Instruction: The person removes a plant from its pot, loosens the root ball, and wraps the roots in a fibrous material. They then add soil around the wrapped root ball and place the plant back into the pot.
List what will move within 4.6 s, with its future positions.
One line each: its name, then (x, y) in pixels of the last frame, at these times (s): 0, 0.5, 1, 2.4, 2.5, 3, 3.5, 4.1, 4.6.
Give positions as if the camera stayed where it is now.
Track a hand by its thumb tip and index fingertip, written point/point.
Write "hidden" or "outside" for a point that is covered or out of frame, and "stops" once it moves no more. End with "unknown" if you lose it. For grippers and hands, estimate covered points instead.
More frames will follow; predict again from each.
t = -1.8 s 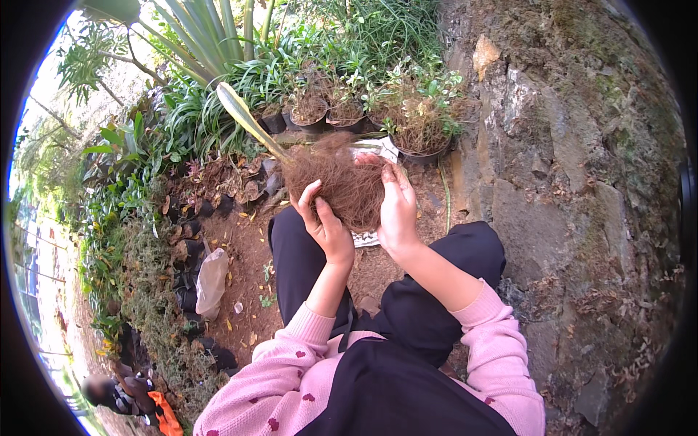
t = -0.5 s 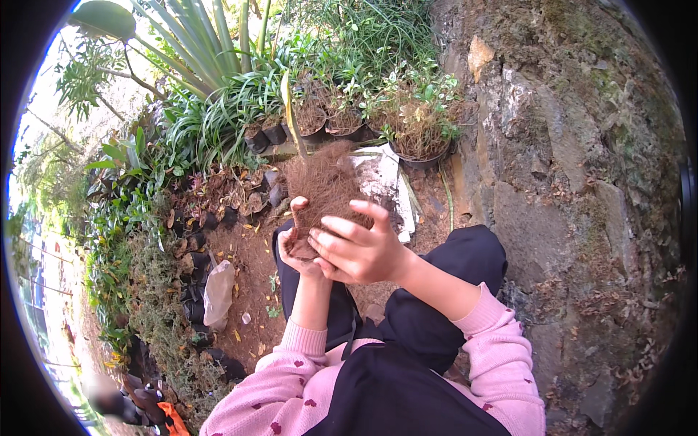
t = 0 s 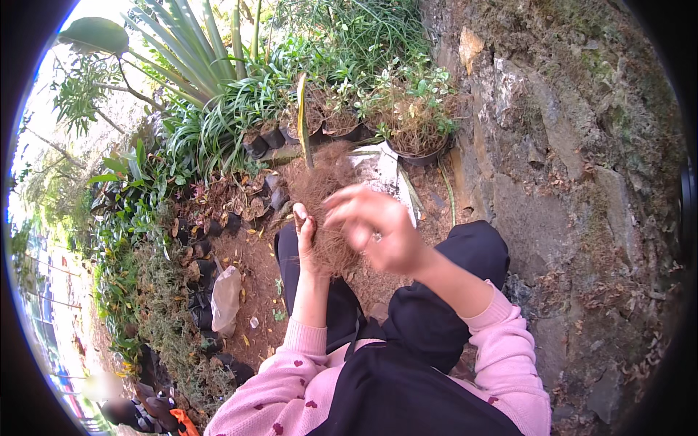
snake plant with coir-wrapped root ball: (325, 213) (322, 224) (329, 205) (316, 203) (317, 198) (368, 166) (373, 156) (373, 161) (364, 176)
left hand: (302, 221)/(306, 213) (301, 239)/(300, 228) (307, 201)/(304, 196) (309, 218)/(291, 205) (322, 216)/(303, 202) (369, 224)/(329, 141) (384, 197)/(340, 151) (370, 202)/(354, 155) (318, 184)/(352, 174)
right hand: (349, 229)/(331, 215) (363, 209)/(328, 203) (347, 235)/(340, 184) (381, 203)/(375, 174) (364, 215)/(368, 160) (391, 154)/(371, 140) (394, 149)/(362, 141) (379, 147)/(378, 137) (381, 161)/(375, 141)

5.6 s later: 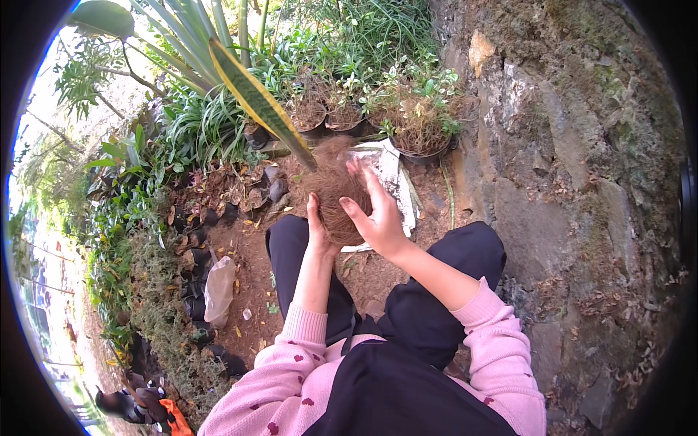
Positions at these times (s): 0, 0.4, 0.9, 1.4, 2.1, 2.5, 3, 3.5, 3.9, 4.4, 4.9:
snake plant with coir-wrapped root ball: (337, 198) (340, 192) (314, 179) (317, 208) (355, 179) (369, 148) (363, 161) (360, 177) (364, 174) (376, 151) (348, 182)
left hand: (306, 193)/(333, 179) (319, 187)/(335, 177) (292, 189)/(309, 168) (287, 205)/(321, 181) (332, 177)/(298, 166) (377, 154)/(344, 129) (352, 139)/(357, 136) (335, 134)/(353, 133) (343, 129)/(343, 119) (360, 165)/(343, 146) (336, 158)/(349, 157)
right hand: (351, 198)/(357, 160) (362, 167)/(360, 152) (292, 241)/(309, 181) (360, 194)/(343, 153) (362, 183)/(366, 162) (361, 173)/(394, 141) (354, 169)/(385, 125) (355, 176)/(365, 141) (367, 164)/(368, 143) (380, 144)/(389, 128) (347, 172)/(362, 147)

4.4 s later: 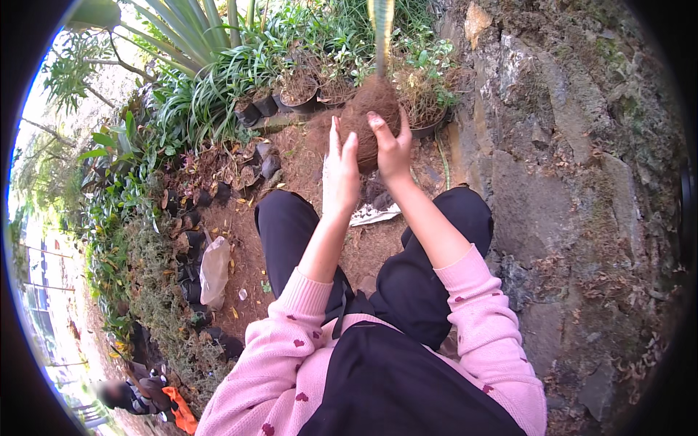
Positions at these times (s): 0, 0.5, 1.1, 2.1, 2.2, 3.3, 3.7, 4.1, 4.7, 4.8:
snake plant with coir-wrapped root ball: (369, 122) (337, 157) (318, 161) (319, 167) (328, 161) (381, 171) (390, 189) stops
left hand: (351, 136)/(334, 118) (327, 130)/(341, 130) (317, 148)/(317, 141) (303, 148)/(313, 144) (316, 139)/(321, 137) (327, 136)/(310, 130) (334, 139)/(318, 132) (336, 137)/(324, 126) (353, 125)/(347, 104) (354, 124)/(349, 106)
right hand: (372, 114)/(381, 99) (338, 145)/(353, 118) (325, 167)/(339, 129) (322, 175)/(337, 139) (329, 181)/(340, 138) (380, 185)/(393, 173) (385, 200)/(400, 192) (384, 204)/(407, 191) (403, 175)/(411, 167) (400, 155)/(403, 150)

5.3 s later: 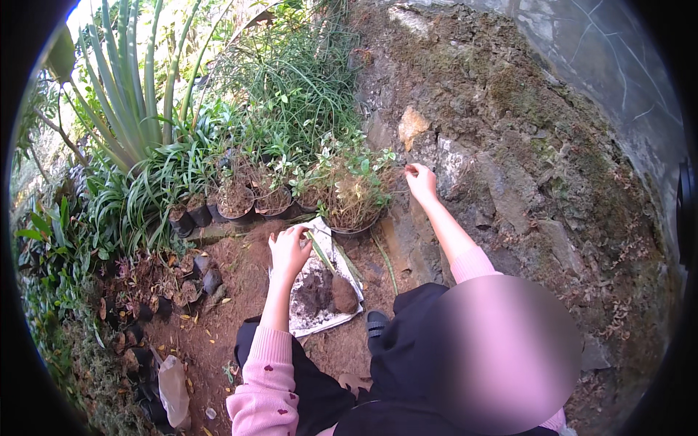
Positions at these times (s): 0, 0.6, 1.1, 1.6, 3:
left hand: (309, 243)/(303, 231) (306, 241)/(299, 228) (302, 239)/(297, 227) (318, 239)/(315, 231) (339, 247)/(338, 227)
right hand: (401, 174)/(404, 168) (393, 155)/(394, 152) (410, 137)/(408, 134) (385, 228)/(383, 224) (363, 255)/(364, 247)

